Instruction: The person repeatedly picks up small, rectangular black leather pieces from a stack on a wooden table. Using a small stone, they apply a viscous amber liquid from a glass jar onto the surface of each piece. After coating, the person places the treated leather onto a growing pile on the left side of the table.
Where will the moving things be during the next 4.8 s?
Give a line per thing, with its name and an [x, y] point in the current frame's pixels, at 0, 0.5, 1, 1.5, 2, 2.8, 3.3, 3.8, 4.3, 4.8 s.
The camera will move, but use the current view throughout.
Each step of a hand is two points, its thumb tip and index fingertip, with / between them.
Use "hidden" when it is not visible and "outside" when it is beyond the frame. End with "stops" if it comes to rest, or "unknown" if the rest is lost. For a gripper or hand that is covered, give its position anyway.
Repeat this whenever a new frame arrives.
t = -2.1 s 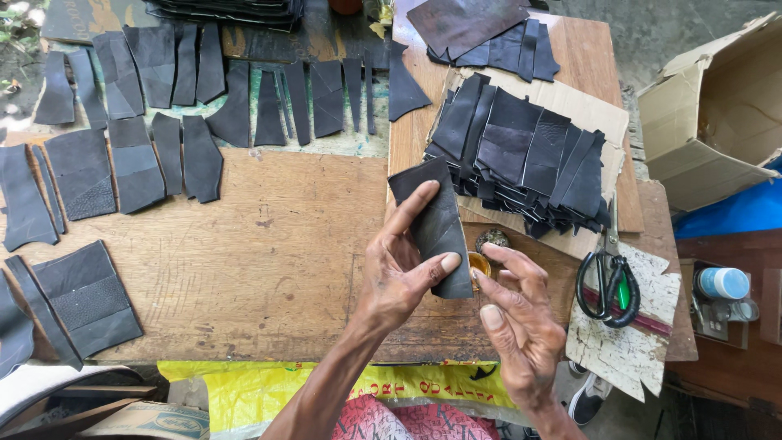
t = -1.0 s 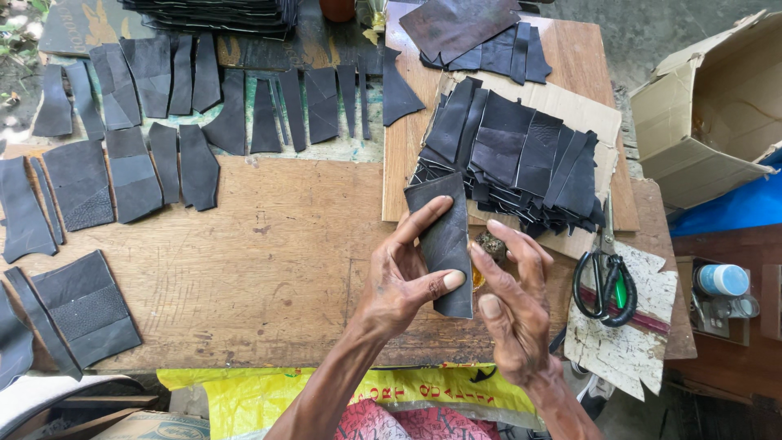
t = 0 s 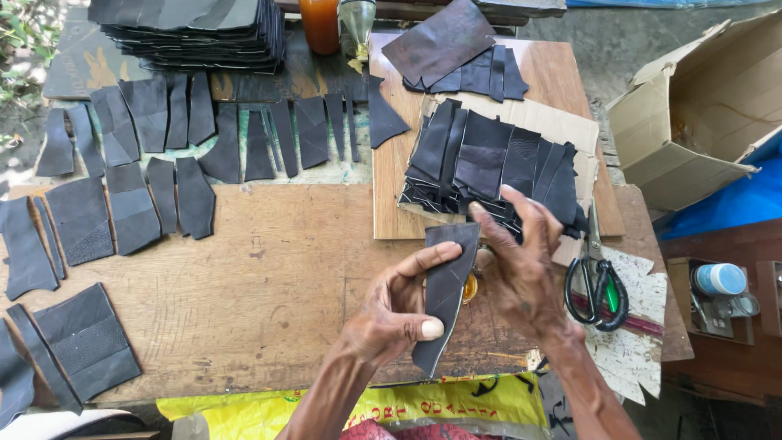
black leather piece: [445, 293] [402, 276] [378, 263] [350, 317] [420, 296] [448, 300] [442, 298] [448, 302] [441, 292] [440, 295]
left hand: [435, 330]/[455, 249] [409, 279]/[349, 212] [375, 260]/[360, 244] [334, 336]/[330, 300] [416, 321]/[423, 278] [448, 336]/[457, 268] [437, 333]/[450, 264] [433, 336]/[454, 273] [436, 324]/[445, 258] [433, 328]/[445, 261]
right hand: [483, 250]/[476, 214] [499, 329]/[466, 287] [501, 309]/[474, 302] [494, 308]/[465, 295] [500, 306]/[470, 297] [478, 288]/[482, 240] [481, 281]/[476, 245] [491, 287]/[482, 245] [515, 307]/[488, 280] [528, 289]/[478, 247]

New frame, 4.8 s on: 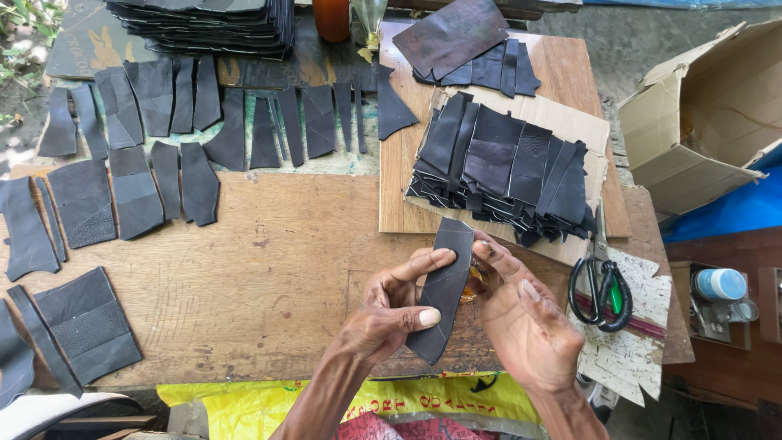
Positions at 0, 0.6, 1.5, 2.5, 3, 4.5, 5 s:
black leather piece: [442, 291] [444, 292] [439, 268] [425, 261] [423, 262] [434, 255] [430, 248]
left hand: [435, 324]/[449, 257] [437, 324]/[453, 259] [438, 302]/[442, 236] [428, 294]/[426, 228] [427, 295]/[427, 235] [446, 292]/[445, 229] [440, 285]/[434, 222]
right hand: [533, 289]/[483, 244] [517, 292]/[484, 236] [495, 320]/[469, 260] [498, 307]/[468, 289] [498, 300]/[472, 293] [468, 289]/[460, 265] [484, 284]/[464, 277]

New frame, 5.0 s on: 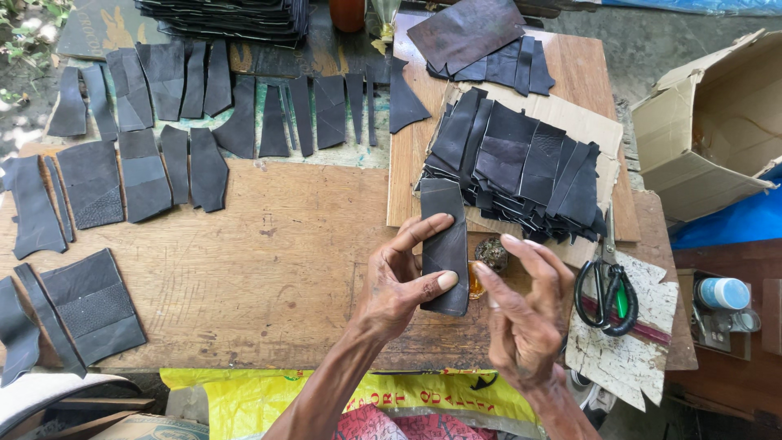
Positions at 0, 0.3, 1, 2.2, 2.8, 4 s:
black leather piece: [445, 247] [436, 234] [424, 222] [419, 226] [423, 228] [437, 285]
left hand: [454, 284]/[449, 221] [456, 284]/[437, 206] [454, 265]/[421, 193] [444, 275]/[419, 202] [451, 279]/[422, 201] [432, 336]/[453, 266]
right hand: [495, 285]/[477, 278] [491, 312]/[496, 274] [473, 329]/[468, 266] [499, 300]/[474, 289] [479, 311]/[462, 280] [531, 257]/[545, 197]

